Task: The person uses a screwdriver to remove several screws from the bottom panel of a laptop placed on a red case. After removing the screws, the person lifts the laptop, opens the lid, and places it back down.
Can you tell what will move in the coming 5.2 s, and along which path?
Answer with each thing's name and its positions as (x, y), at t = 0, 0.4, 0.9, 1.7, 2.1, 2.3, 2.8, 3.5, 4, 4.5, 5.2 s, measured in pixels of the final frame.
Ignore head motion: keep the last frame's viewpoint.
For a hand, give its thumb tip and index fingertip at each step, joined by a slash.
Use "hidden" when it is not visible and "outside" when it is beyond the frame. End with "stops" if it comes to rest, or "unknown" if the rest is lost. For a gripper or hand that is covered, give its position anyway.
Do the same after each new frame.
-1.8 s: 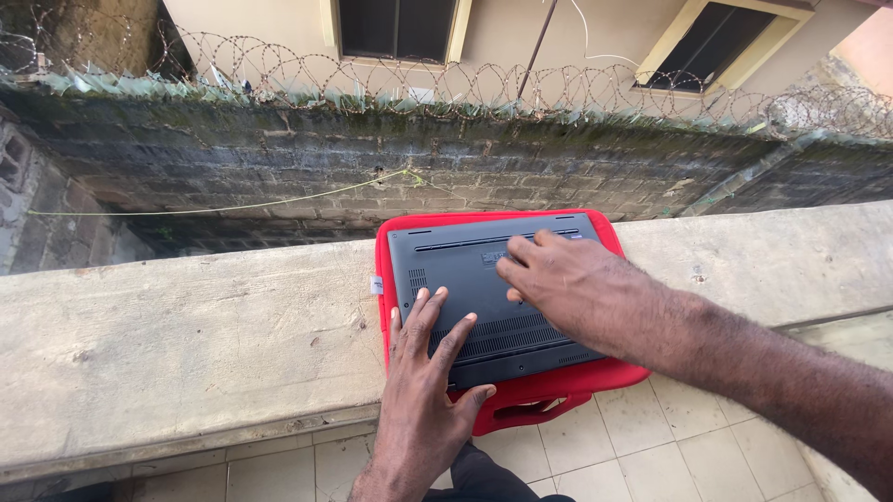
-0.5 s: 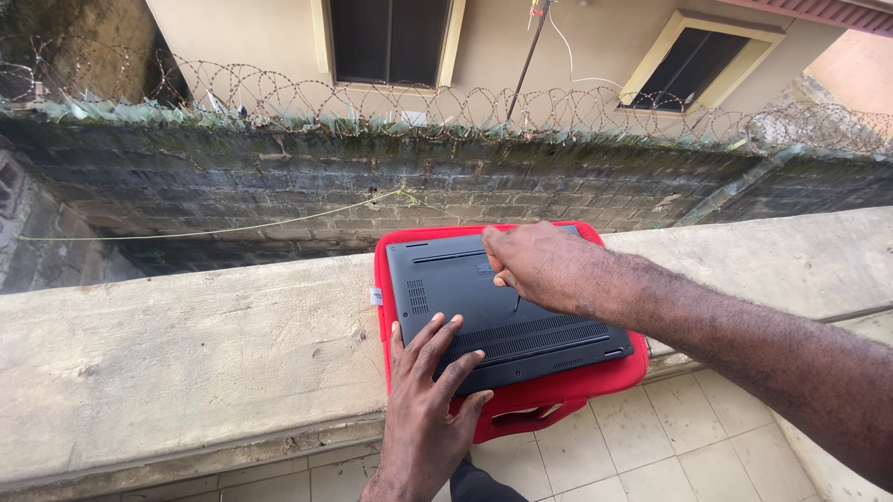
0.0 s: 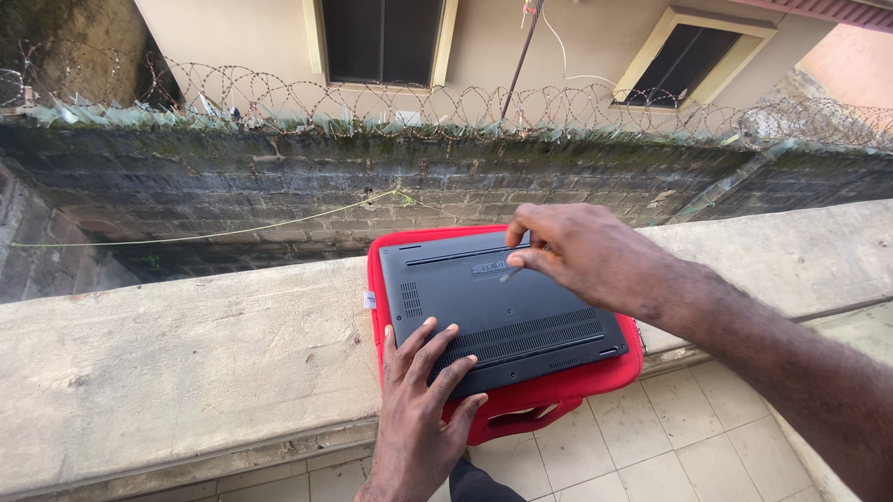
small orange-handled screwdriver: (515, 266) (619, 283) (686, 357) (564, 314) (561, 297) (558, 300) (535, 304) (520, 305) (510, 306) hidden hidden
left hand: (483, 403)/(472, 368) (582, 430)/(533, 325) (599, 420)/(568, 330) (536, 362)/(501, 312) (522, 347)/(500, 311) (512, 359)/(499, 317) (509, 360)/(493, 322) (511, 360)/(492, 321) (508, 353)/(491, 316) (507, 350)/(489, 312) (503, 345)/(490, 312)
right hand: (511, 263)/(520, 250) (622, 284)/(616, 276) (696, 359)/(693, 351) (557, 323)/(553, 307) (554, 309)/(552, 297) (550, 310)/(547, 300) (537, 313)/(536, 304) (518, 311)/(500, 290) (516, 298)/(498, 277) (493, 292)/(499, 273) (495, 310)/(480, 282)

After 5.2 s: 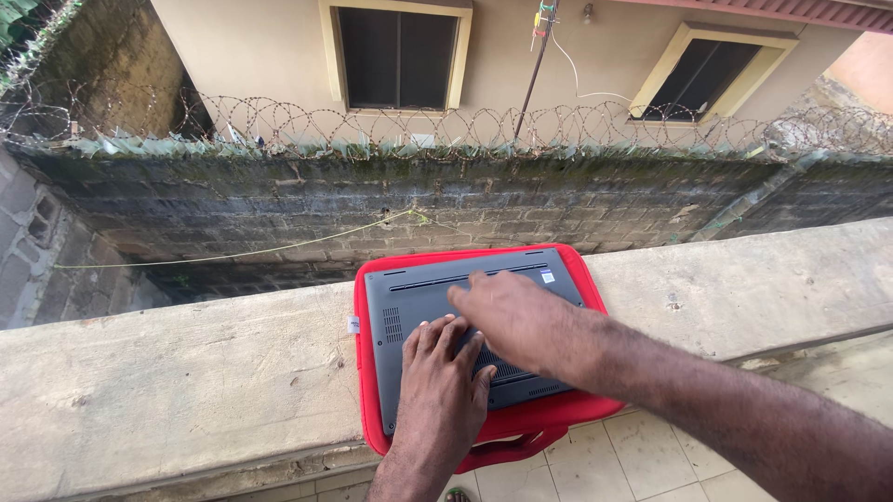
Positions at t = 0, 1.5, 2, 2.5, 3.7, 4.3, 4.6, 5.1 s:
small orange-handled screwdriver: hidden (497, 327) (499, 320) (471, 284) (505, 315) (499, 320) hidden hidden
left hand: (491, 369)/(478, 336) (442, 298)/(450, 275) (442, 310)/(447, 292) (494, 333)/(494, 319) (494, 326)/(507, 317) (500, 330)/(502, 322) (488, 330)/(507, 319) (493, 335)/(500, 323)
right hand: (481, 335)/(468, 306) (506, 314)/(482, 288) (487, 311)/(498, 294) (493, 324)/(472, 262) (524, 323)/(508, 308) (506, 331)/(511, 299) (498, 328)/(494, 297) (510, 325)/(473, 286)

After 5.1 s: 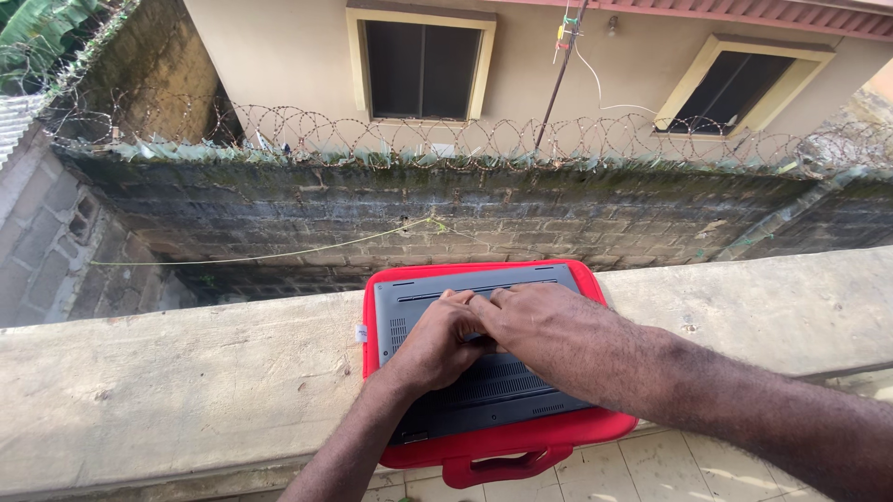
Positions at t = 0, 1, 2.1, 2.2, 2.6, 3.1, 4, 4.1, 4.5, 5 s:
small orange-handled screwdriver: hidden hidden (501, 340) (501, 338) (519, 300) (680, 345) (648, 349) (651, 352) (658, 359) (665, 364)
left hand: (498, 352)/(505, 339) (506, 346)/(509, 334) (485, 344)/(484, 314) (487, 346)/(482, 314) (476, 332)/(480, 312) (293, 388)/(295, 373) (563, 424)/(485, 371) (575, 425)/(499, 370) (658, 472)/(668, 443) (600, 410)/(591, 395)
right hand: (514, 343)/(476, 303) (514, 341)/(498, 311) (499, 342)/(499, 317) (495, 335)/(498, 315) (519, 296)/(521, 285) (670, 360)/(670, 338) (646, 381)/(648, 355) (648, 382)/(649, 356) (656, 377)/(659, 351) (700, 383)/(643, 329)

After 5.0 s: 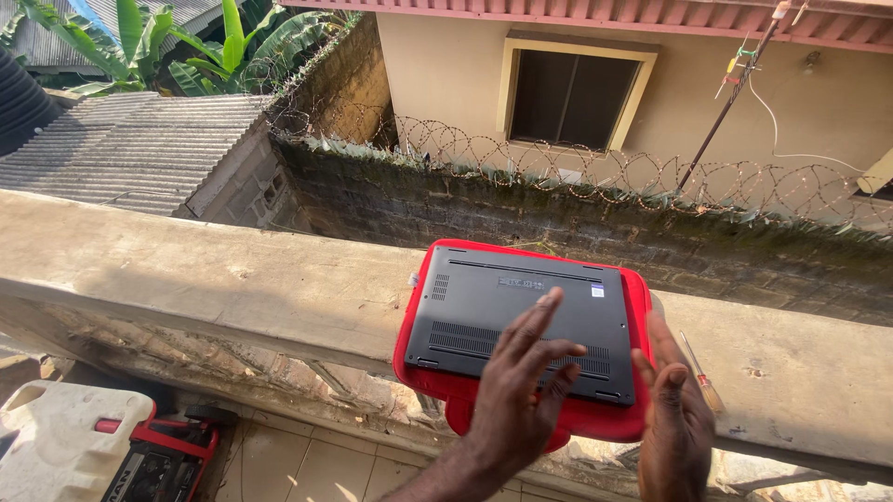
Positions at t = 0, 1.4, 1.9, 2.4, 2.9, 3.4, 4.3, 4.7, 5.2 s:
dark gray Dell laptop: (522, 319) (522, 319) (522, 319) (521, 324) (522, 323) (521, 320) (649, 282) (658, 297) (643, 269)
left hand: (578, 368)/(576, 355) (402, 270)/(410, 255) (410, 321)/(410, 304) (423, 324)/(425, 305) (424, 330)/(427, 305) (421, 335)/(422, 298) (616, 154)/(694, 158) (667, 160)/(757, 206) (606, 233)/(687, 178)
right hand: (683, 368)/(662, 325) (660, 323)/(654, 308) (623, 325)/(638, 313) (626, 323)/(638, 319) (628, 311)/(637, 311) (640, 315)/(644, 310) (635, 296)/(553, 291) (611, 299)/(533, 292) (585, 284)/(530, 283)

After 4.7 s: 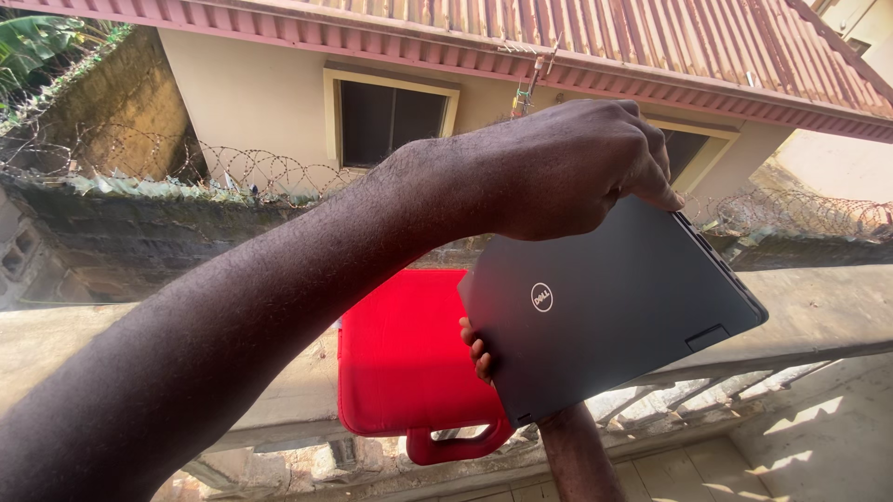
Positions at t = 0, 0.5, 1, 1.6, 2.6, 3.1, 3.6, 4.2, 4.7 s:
dark gray Dell laptop: (600, 293) (587, 274) (538, 337) (476, 290) (608, 367) (603, 366) (573, 349) (554, 345) (553, 356)
left hand: (607, 190)/(671, 217) (582, 251)/(645, 204) (526, 344)/(562, 320) (390, 287)/(378, 276) (553, 489)/(558, 452) (558, 481)/(584, 464) (517, 453)/(508, 403) (452, 418)/(469, 378) (393, 386)/(410, 353)
right hand: (541, 303)/(475, 312) (518, 295)/(468, 305) (508, 323)/(486, 317) (562, 265)/(545, 250) (662, 256)/(655, 220) (652, 262)/(641, 229) (612, 278)/(591, 246) (623, 252)/(609, 234) (695, 273)/(679, 266)

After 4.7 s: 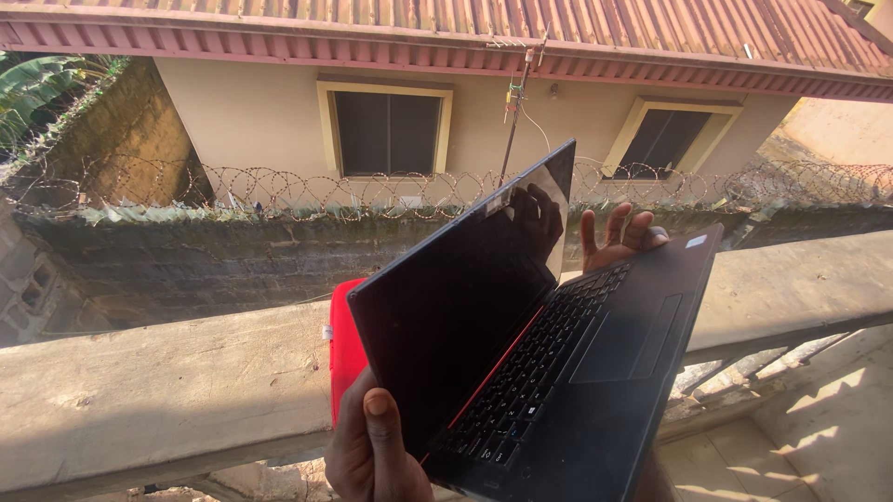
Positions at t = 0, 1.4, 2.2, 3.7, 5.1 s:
dark gray Dell laptop: (537, 349) (489, 313) (446, 306) (511, 309) (448, 324)
left hand: (375, 391)/(395, 357) (385, 393)/(406, 351) (322, 315)/(354, 308) (501, 195)/(486, 189) (347, 328)/(354, 314)
right hand: (678, 254)/(660, 248) (609, 223)/(558, 211) (531, 254)/(515, 257) (500, 322)/(431, 369) (523, 287)/(523, 275)

